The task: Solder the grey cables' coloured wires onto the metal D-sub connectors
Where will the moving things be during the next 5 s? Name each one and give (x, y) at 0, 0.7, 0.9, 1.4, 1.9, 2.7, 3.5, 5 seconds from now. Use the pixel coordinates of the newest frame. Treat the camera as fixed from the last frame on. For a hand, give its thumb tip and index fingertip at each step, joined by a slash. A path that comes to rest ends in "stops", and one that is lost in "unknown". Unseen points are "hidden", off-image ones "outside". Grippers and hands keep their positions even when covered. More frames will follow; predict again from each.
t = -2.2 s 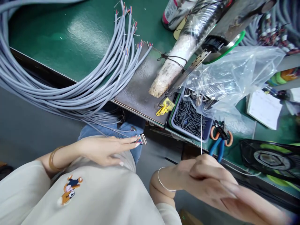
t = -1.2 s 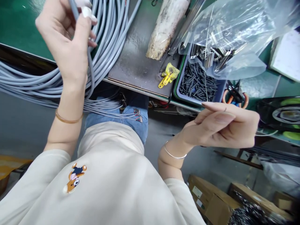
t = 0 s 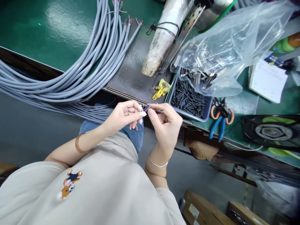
thin silver solder wire: (170, 92) (167, 90) (171, 89) (164, 93) (163, 91) (163, 92) (165, 93) (173, 96)
left hand: (152, 116)/(140, 114) (148, 117)/(144, 114) (147, 115)/(142, 113) (146, 113)/(145, 113) (146, 114)/(145, 114) (144, 114)/(146, 117) (145, 112)/(144, 112) (148, 113)/(138, 110)
right hand: (149, 109)/(147, 109) (149, 106)/(148, 111) (159, 107)/(158, 109) (150, 110)/(151, 115) (150, 108)/(151, 109) (151, 109)/(150, 111) (155, 110)/(150, 110) (159, 116)/(160, 110)

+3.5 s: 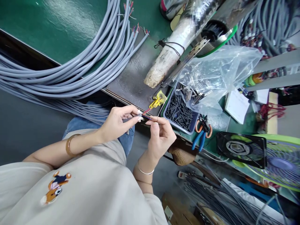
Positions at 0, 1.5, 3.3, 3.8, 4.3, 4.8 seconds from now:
thin silver solder wire: (163, 105) (171, 109) (172, 92) (180, 92) (175, 90) (177, 94)
grey cable with bare coloured wires: (143, 115) (141, 117) outside hidden hidden hidden
yellow clip with sponge: (158, 99) (158, 99) (155, 97) (166, 99) (159, 100) (159, 101)
left hand: (142, 120)/(140, 119) (146, 122)/(136, 117) outside (105, 22)/(104, 14) (91, 132)/(100, 127) (36, 110)/(74, 62)
right hand: (152, 119)/(147, 118) (155, 126)/(157, 120) (153, 100)/(155, 111) (159, 107)/(162, 119) (157, 103)/(159, 114) (177, 104)/(168, 107)

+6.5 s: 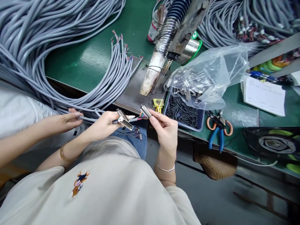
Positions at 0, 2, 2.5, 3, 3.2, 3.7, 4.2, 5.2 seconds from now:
thin silver solder wire: (166, 104) (172, 110) (172, 112) (173, 113) (173, 112) (182, 114) (171, 107) (164, 104)
pair of grey cables with D-sub connectors: (123, 120) hidden hidden (101, 54) stops
grey cable with wide D-sub connector: (144, 112) (157, 117) (157, 123) (158, 122) (158, 121) (152, 119) (152, 118) (148, 116)
right hand: (149, 116)/(148, 109) (159, 122)/(160, 118) (158, 125)/(158, 120) (158, 124)/(157, 120) (159, 124)/(158, 119) (187, 128)/(183, 123) (164, 125)/(163, 119) (149, 123)/(149, 117)

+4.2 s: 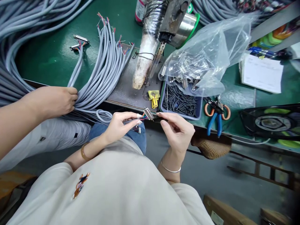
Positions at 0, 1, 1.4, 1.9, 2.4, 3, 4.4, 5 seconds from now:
thin silver solder wire: (167, 100) (159, 97) (157, 97) (157, 97) (156, 96) (154, 89) (156, 86) (156, 86)
grey cable with wide D-sub connector: (147, 115) (144, 115) (144, 118) (142, 117) (142, 114) (141, 105) (144, 99) (144, 101)
left hand: (141, 122)/(142, 118) (138, 119)/(140, 120) (139, 119)/(141, 119) (140, 117)/(139, 117) (142, 116)/(137, 115) (142, 104)/(134, 105) (141, 99)/(136, 99) (142, 101)/(137, 100)
right hand: (161, 119)/(159, 114) (145, 119)/(144, 112) (146, 112)/(142, 116) (145, 110)/(142, 115) (142, 107)/(140, 109) (145, 109)/(145, 112) (148, 102)/(150, 107) (148, 101)/(150, 106)

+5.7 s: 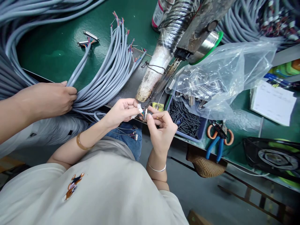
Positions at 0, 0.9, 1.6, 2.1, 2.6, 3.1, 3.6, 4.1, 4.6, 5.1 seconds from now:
thin silver solder wire: (160, 100) (161, 99) (162, 100) (163, 110) (160, 109) (160, 104) (161, 107) (161, 105) stops
grey cable with wide D-sub connector: (144, 114) (145, 112) (145, 113) (144, 122) (144, 120) (145, 117) (145, 113) stops
left hand: (144, 114)/(138, 111) (145, 112)/(139, 112) (143, 113)/(139, 112) (142, 125)/(138, 121) (142, 125)/(137, 122) (141, 116)/(137, 115) (142, 113)/(139, 112) (143, 111)/(137, 111) stops
right hand: (148, 115)/(150, 121) (148, 115)/(150, 119) (149, 116)/(149, 123) (158, 123)/(158, 123) (143, 124)/(144, 126) (147, 124)/(147, 124) (147, 119)/(146, 123) stops

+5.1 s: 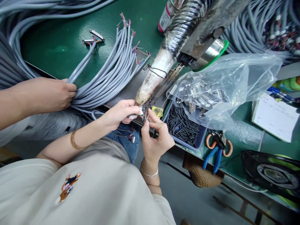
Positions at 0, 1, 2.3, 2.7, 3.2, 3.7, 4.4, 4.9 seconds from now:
thin silver solder wire: (161, 108) (161, 107) (182, 145) (174, 136) (172, 137) (173, 129) (161, 121) (159, 120)
pair of grey cables with D-sub connectors: (95, 39) (95, 39) (95, 39) (117, 77) outside (102, 12) (133, 125) (136, 123)
left hand: (141, 114)/(134, 113) (141, 115)/(133, 115) (110, 135)/(116, 130) (115, 93)/(112, 88) (44, 8)/(44, 1) (101, 57)/(95, 57) (127, 137)/(121, 136) (131, 137)/(129, 130)
right hand: (145, 122)/(145, 126) (146, 121)/(145, 125) (198, 185)/(190, 174) (176, 158)/(175, 154) (175, 153)/(173, 149) (167, 148)/(164, 146) (147, 132)/(145, 127) (143, 131)/(140, 123)

